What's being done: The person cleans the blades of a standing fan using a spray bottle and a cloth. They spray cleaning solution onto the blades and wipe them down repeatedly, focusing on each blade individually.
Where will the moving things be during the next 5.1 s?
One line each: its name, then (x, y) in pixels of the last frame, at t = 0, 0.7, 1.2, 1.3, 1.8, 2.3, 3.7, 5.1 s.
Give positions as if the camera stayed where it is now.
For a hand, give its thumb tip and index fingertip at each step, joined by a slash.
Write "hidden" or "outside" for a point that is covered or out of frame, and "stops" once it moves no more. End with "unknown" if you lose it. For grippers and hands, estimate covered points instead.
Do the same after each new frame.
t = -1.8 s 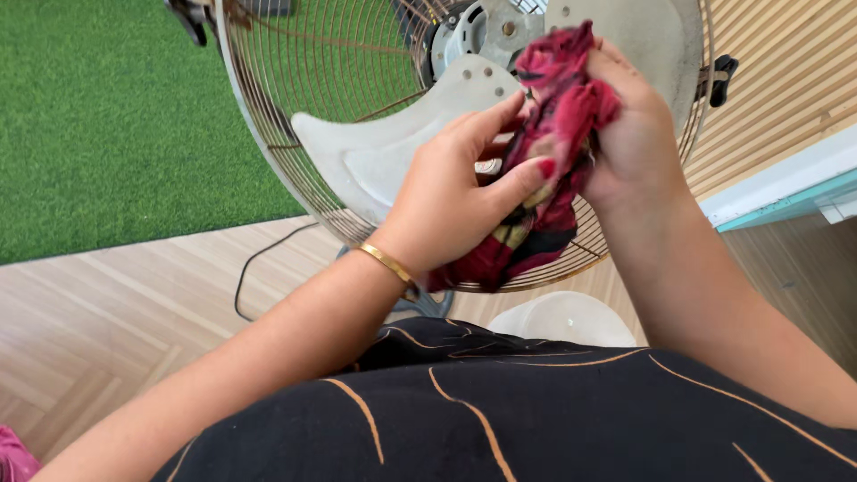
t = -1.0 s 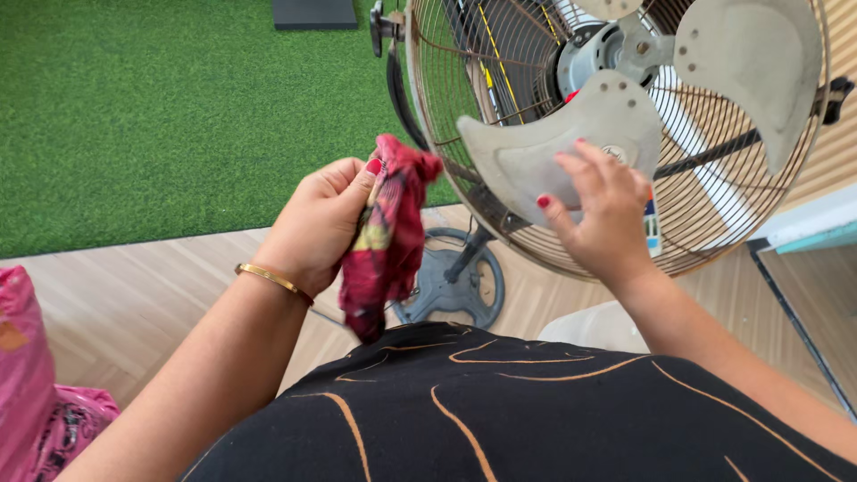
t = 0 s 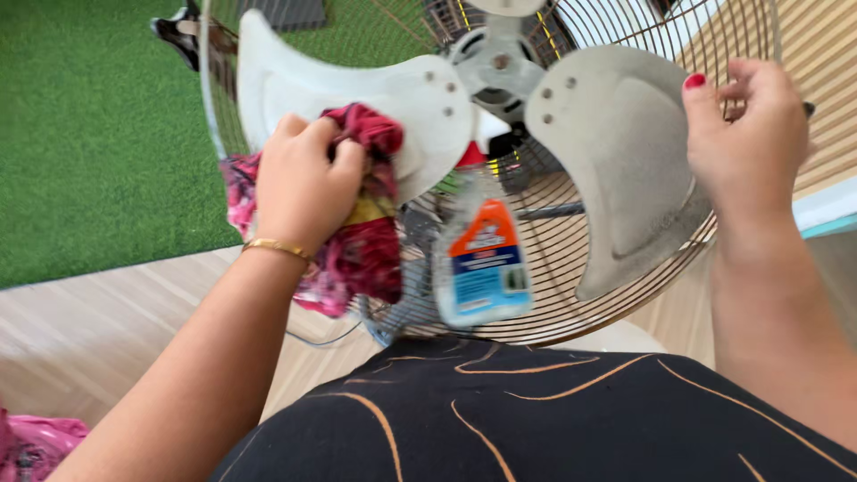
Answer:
red patterned cloth: (351, 214) (368, 144) (361, 142) (362, 143) (373, 156) (266, 214) (331, 175) (355, 234)
standing fan with three metal blades: (501, 62) (509, 30) (498, 27) (502, 28) (524, 41) (595, 68) (518, 48) (502, 30)
left hand: (349, 144)/(336, 144) (359, 141)/(358, 135) (355, 145)/(351, 124) (354, 145)/(353, 128) (351, 146)/(352, 144) (178, 142)/(232, 148) (284, 65)/(298, 103) (350, 129)/(379, 153)
right hand: (693, 81)/(729, 65) (677, 98)/(668, 104) (685, 136)/(665, 140) (685, 135)/(664, 139) (703, 124)/(697, 121) (527, 171)/(559, 122) (373, 184)/(356, 145) (389, 177)/(371, 116)

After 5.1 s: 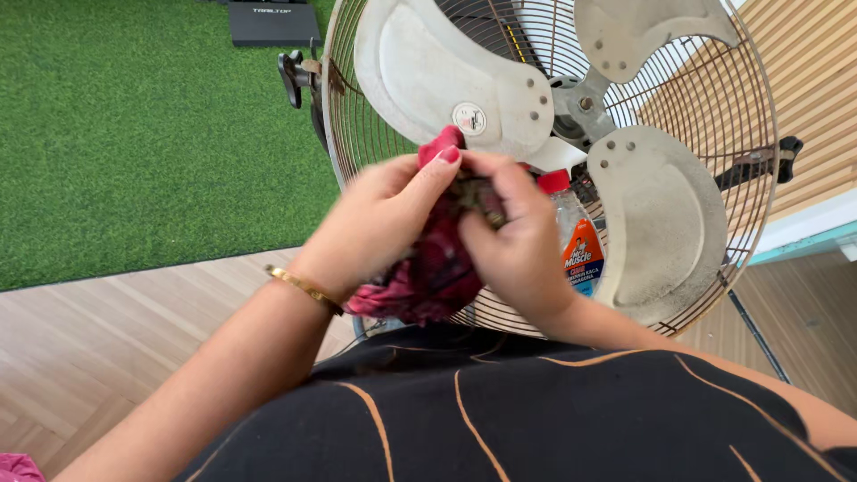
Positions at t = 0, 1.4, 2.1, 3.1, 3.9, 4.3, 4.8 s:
red patterned cloth: (435, 248) (482, 203) (511, 192) (486, 218) (766, 161) (755, 274) (622, 234)
standing fan with three metal blades: (585, 103) (566, 116) (566, 103) (566, 114) (593, 111) (593, 111) (559, 112)
left hand: (452, 162)/(458, 182) (395, 90)/(394, 111) (396, 110)/(390, 134) (391, 107)/(385, 136) (413, 130)/(425, 161) (530, 223)/(517, 210) (496, 282)/(455, 262)
right hand: (469, 203)/(465, 153) (443, 133)/(434, 121) (504, 117)/(494, 111) (455, 148)/(444, 133) (839, 91)/(845, 60) (821, 191)/(850, 163) (611, 230)/(643, 179)

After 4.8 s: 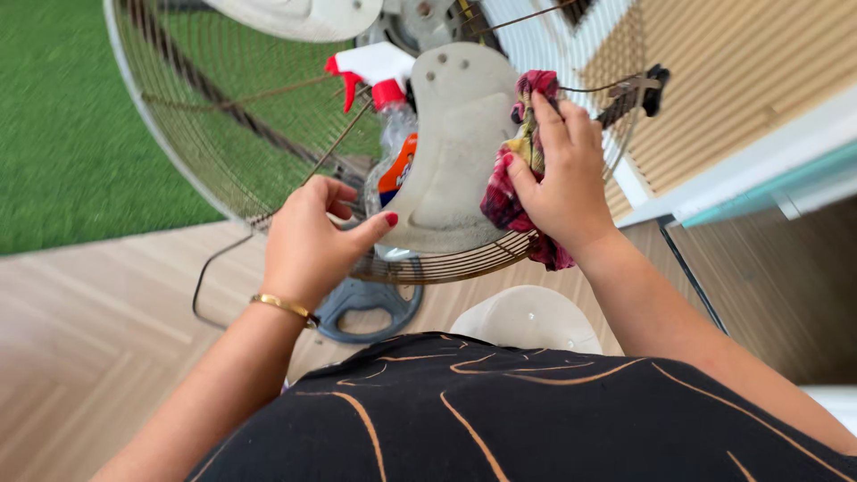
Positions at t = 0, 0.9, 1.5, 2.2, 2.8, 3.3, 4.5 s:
red patterned cloth: (522, 167) (495, 238) (584, 190) (587, 209) (584, 217) (619, 241) (681, 233)
clear spray bottle with red and white trigger: (394, 154) (394, 154) (416, 191) (434, 187) (522, 283) (481, 352) (465, 173)
standing fan with three metal blades: (424, 13) (438, 32) (446, 33) stops
left hand: (388, 223)/(346, 205) (393, 245)/(369, 250) (411, 139)/(392, 157) (464, 106)/(446, 129) (476, 205)/(470, 186) (505, 259)/(489, 239) (446, 23)/(429, 24)
right hand: (512, 164)/(538, 104) (442, 235)/(425, 211) (625, 120)/(605, 118) (589, 151)/(603, 131) (588, 151)/(604, 127) (665, 176)/(695, 169) (736, 166)/(757, 156)

